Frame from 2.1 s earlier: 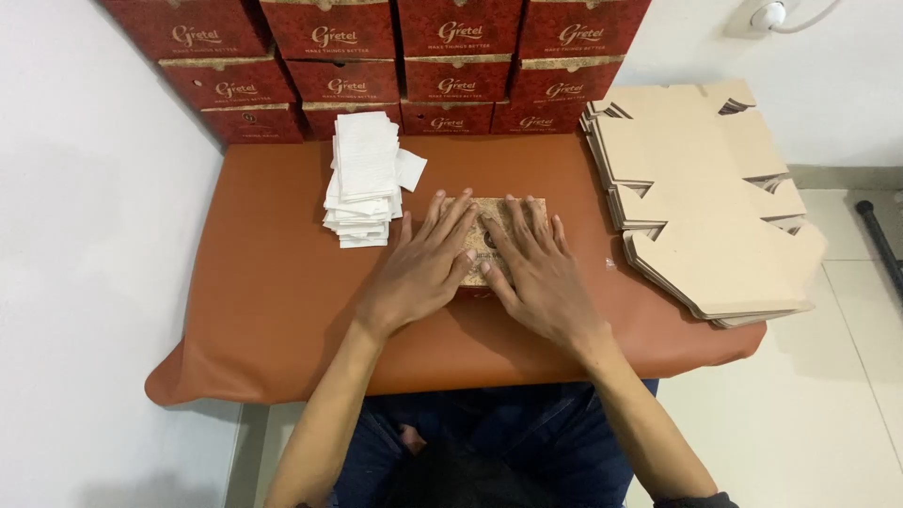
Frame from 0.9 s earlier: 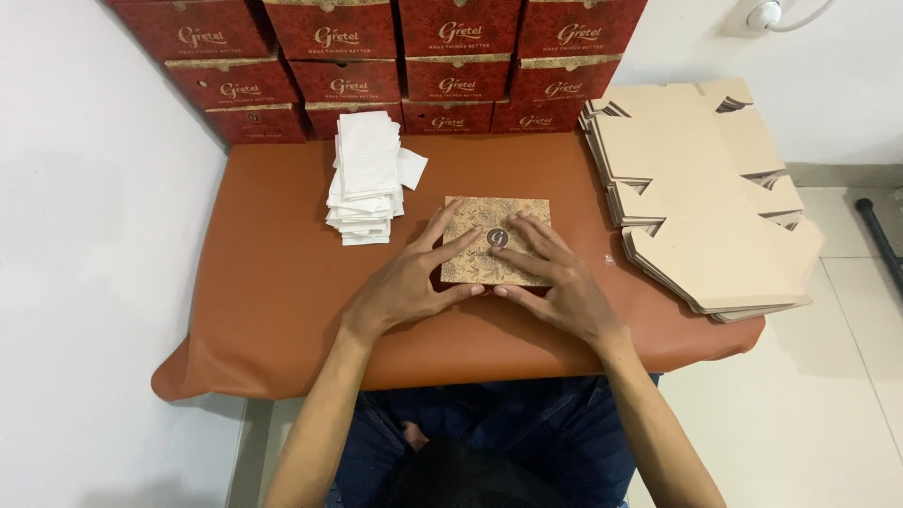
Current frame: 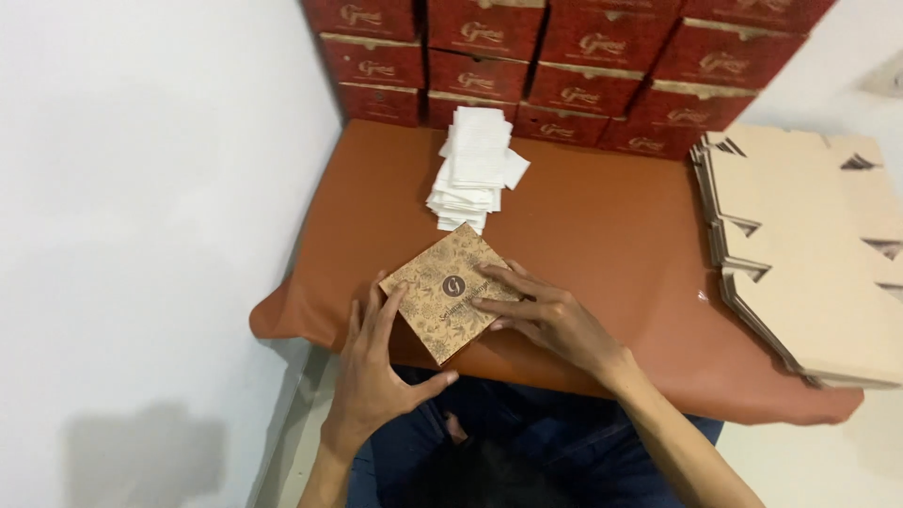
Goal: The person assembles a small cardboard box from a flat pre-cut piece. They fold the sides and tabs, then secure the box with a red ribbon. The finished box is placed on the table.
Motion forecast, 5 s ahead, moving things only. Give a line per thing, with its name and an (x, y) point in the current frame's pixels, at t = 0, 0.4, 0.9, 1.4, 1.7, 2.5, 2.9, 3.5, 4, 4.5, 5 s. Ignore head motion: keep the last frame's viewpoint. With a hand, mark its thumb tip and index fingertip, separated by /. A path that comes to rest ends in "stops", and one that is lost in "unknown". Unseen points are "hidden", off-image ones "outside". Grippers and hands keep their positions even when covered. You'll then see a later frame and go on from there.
red box with tan floral lid: (451, 292) (371, 195) (356, 142) (356, 131) stops
pre-cut cardboard box blank: (810, 254) (810, 254) (810, 254) (810, 254) (810, 254) (810, 254) (791, 256) (787, 250) (840, 286) (612, 276) (589, 271)
left hand: (457, 374)/(403, 284) (406, 258)/(325, 199) (393, 185)/(326, 148) (387, 176)/(316, 136) (392, 175)/(315, 136) (572, 214)/(558, 204) (749, 250)/(724, 233) (735, 267)/(720, 223) (771, 267)/(768, 219) (547, 294)/(540, 238) (523, 288)/(513, 244)
right hand: (496, 324)/(472, 301) (426, 204)/(409, 189) (408, 148)/(384, 131) (412, 176)/(385, 117) (406, 178)/(384, 117) (710, 199)/(701, 185) outside outside outside (733, 288)/(746, 277) (674, 284)/(704, 263)

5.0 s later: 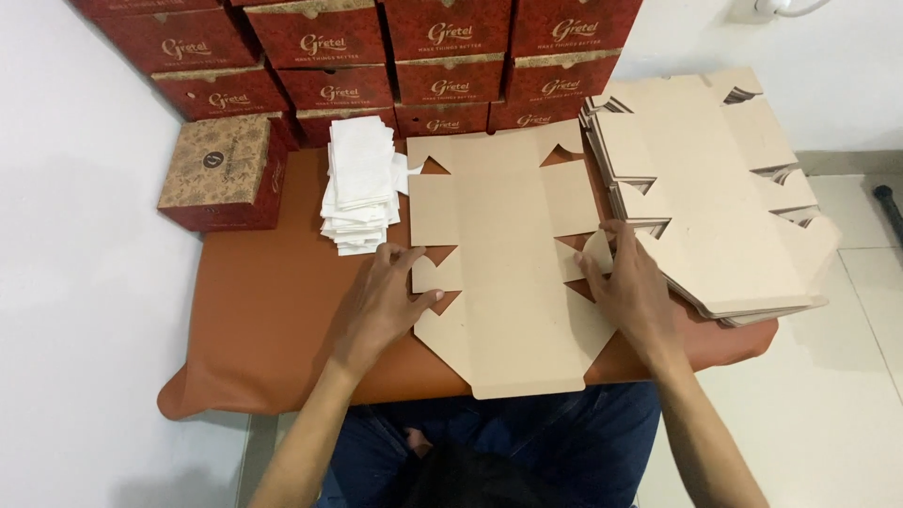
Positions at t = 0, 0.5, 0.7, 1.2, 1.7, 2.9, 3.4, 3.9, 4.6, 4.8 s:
left hand: (434, 296)/(418, 252) (438, 295)/(421, 252) (440, 296)/(422, 253) (439, 297)/(420, 255) (436, 296)/(419, 261) (513, 375)/(490, 312) (530, 385)/(499, 317) (469, 345)/(453, 290) (500, 413)/(468, 335) (497, 383)/(466, 335)
right hand: (578, 257)/(603, 230) (581, 339)/(626, 297) (575, 341)/(614, 298) (514, 353)/(527, 299) (521, 345)/(518, 305) (531, 315)/(533, 306) (531, 316)/(532, 307) (546, 341)/(559, 282) (540, 406)/(547, 333) (533, 381)/(548, 337)

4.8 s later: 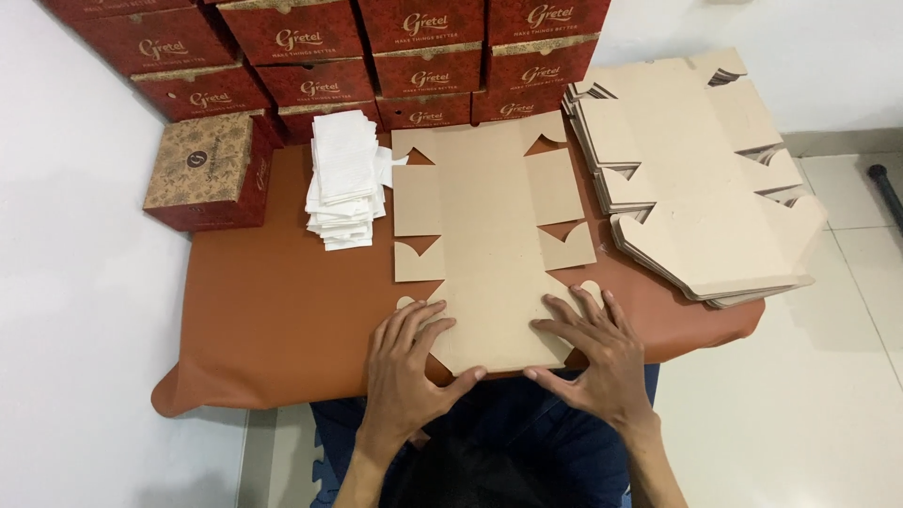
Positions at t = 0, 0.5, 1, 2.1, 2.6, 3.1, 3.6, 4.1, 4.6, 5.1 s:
left hand: (486, 368)/(455, 323) (485, 351)/(453, 325) (461, 329)/(454, 327) (476, 353)/(460, 308) (455, 327)/(424, 284) (471, 296)/(430, 239) (517, 312)/(484, 268) (464, 285)/(450, 228) (426, 283)/(434, 271) (375, 312)/(431, 304)
right hand: (523, 366)/(536, 322) (519, 347)/(537, 322) (542, 342)/(534, 320) (510, 277)/(509, 229) (509, 285)/(506, 254) (501, 285)/(504, 257) (501, 285)/(500, 256) (516, 288)/(516, 254) (530, 278)/(557, 249) (613, 305)/(571, 278)

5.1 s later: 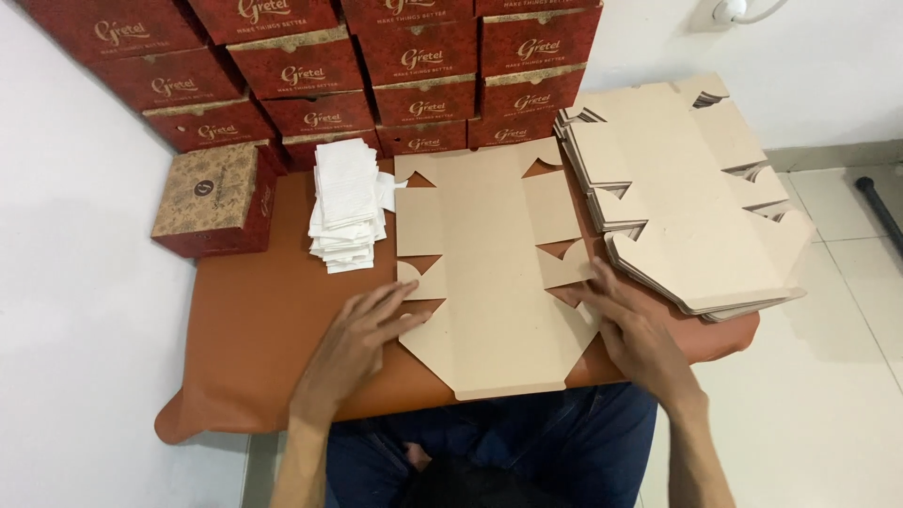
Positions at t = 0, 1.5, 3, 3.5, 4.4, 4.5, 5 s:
pre-cut cardboard box blank: (490, 265) (479, 233) (476, 238) (478, 241) (480, 239) (481, 241) (481, 248)
left hand: (375, 331)/(430, 321) (400, 219)/(394, 219) (485, 293)/(465, 238) (452, 267)/(420, 214) (444, 256)/(407, 178) (444, 261)/(404, 179) (428, 262)/(430, 233)
right hand: (608, 319)/(566, 292) (547, 211)/(565, 195) (486, 290)/(499, 222) (513, 252)/(509, 200) (525, 244)/(537, 160) (532, 237)/(538, 181) (532, 252)/(525, 235)

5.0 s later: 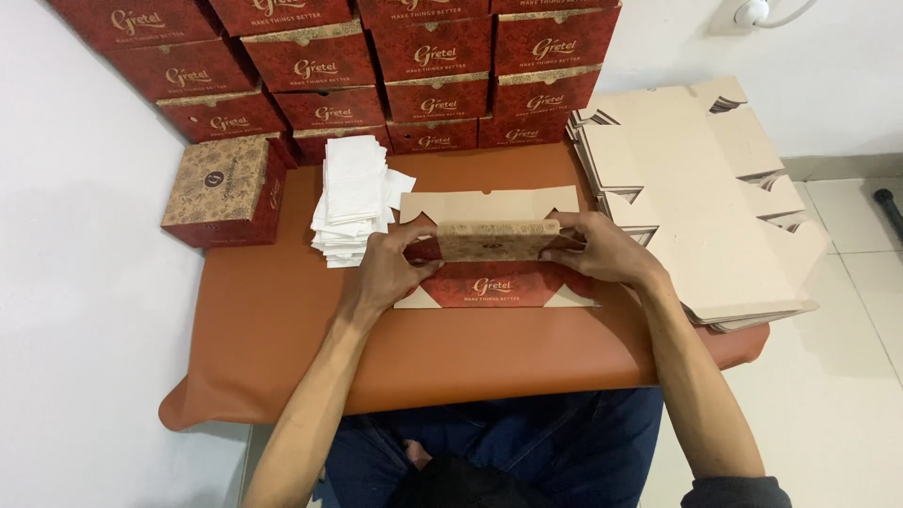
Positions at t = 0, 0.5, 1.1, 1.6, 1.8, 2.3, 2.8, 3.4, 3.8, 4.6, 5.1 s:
pre-cut cardboard box blank: (491, 251) (492, 251) (489, 247) (484, 256) (482, 260) (485, 256) (484, 254) (487, 252) (484, 257) (485, 315) (481, 290)
left hand: (436, 262)/(439, 233) (435, 265)/(441, 247) (431, 267)/(447, 256) (415, 305)/(448, 286) (424, 301)/(448, 282) (455, 286)/(457, 262) (459, 289)/(476, 258) (474, 288)/(482, 258) (490, 310)/(487, 260) (452, 353)/(460, 313) (465, 300)/(462, 264)
right hand: (542, 257)/(536, 239) (541, 277)/(527, 244) (548, 255)/(532, 247) (567, 297)/(520, 268) (535, 280)/(514, 262) (504, 270)/(487, 251) (495, 271)/(482, 255) (501, 263)/(490, 249) (482, 235)/(464, 217) (493, 271)/(501, 240) (533, 307)/(562, 276)

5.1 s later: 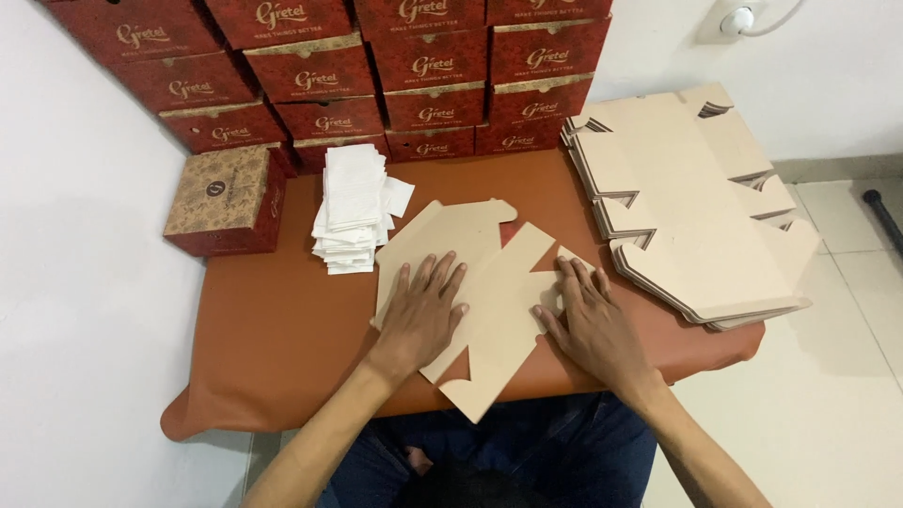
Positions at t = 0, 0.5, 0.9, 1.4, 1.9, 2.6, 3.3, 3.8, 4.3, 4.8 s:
pre-cut cardboard box blank: (480, 294) (490, 253) (487, 250) stops
left hand: (465, 304)/(461, 269) (492, 261)/(489, 228) (493, 264)/(491, 224) (492, 270)/(496, 214) (482, 312)/(475, 269) (411, 314)/(389, 294) (508, 353)/(493, 311) (492, 325)/(475, 273) (457, 334)/(437, 305) (460, 333)/(461, 290)
right hand: (531, 308)/(559, 278) (530, 315)/(561, 301) (550, 303)/(557, 292) (569, 302)/(580, 284) (527, 312)/(523, 273) (492, 330)/(491, 295) (499, 329)/(498, 292) (521, 323)/(521, 279) (572, 314)/(560, 289) (515, 333)/(518, 282)

